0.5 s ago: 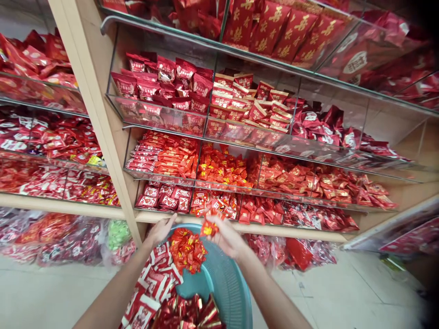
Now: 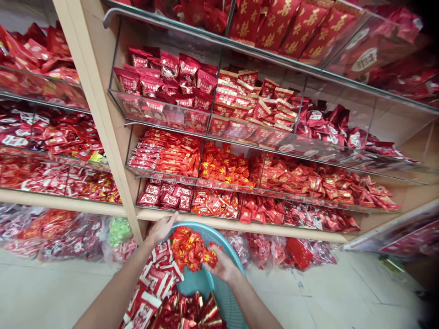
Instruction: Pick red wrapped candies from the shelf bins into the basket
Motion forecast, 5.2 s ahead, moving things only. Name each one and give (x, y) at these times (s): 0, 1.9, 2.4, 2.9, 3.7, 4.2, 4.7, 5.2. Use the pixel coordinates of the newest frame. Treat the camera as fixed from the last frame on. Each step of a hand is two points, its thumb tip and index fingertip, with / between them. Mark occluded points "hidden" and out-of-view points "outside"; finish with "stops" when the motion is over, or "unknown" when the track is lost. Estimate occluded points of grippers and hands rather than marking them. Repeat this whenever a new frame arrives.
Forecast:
handful of red and yellow wrapped candies: (209, 258) (205, 257) (206, 258) (209, 262) (208, 239) (203, 238) (201, 238) (220, 250)
right hand: (208, 247)/(209, 248) (205, 247)/(207, 249) (206, 245)/(205, 249) (210, 250)/(210, 252) (204, 238)/(205, 235) (201, 238)/(204, 231) (200, 237)/(201, 233) (214, 246)/(214, 245)

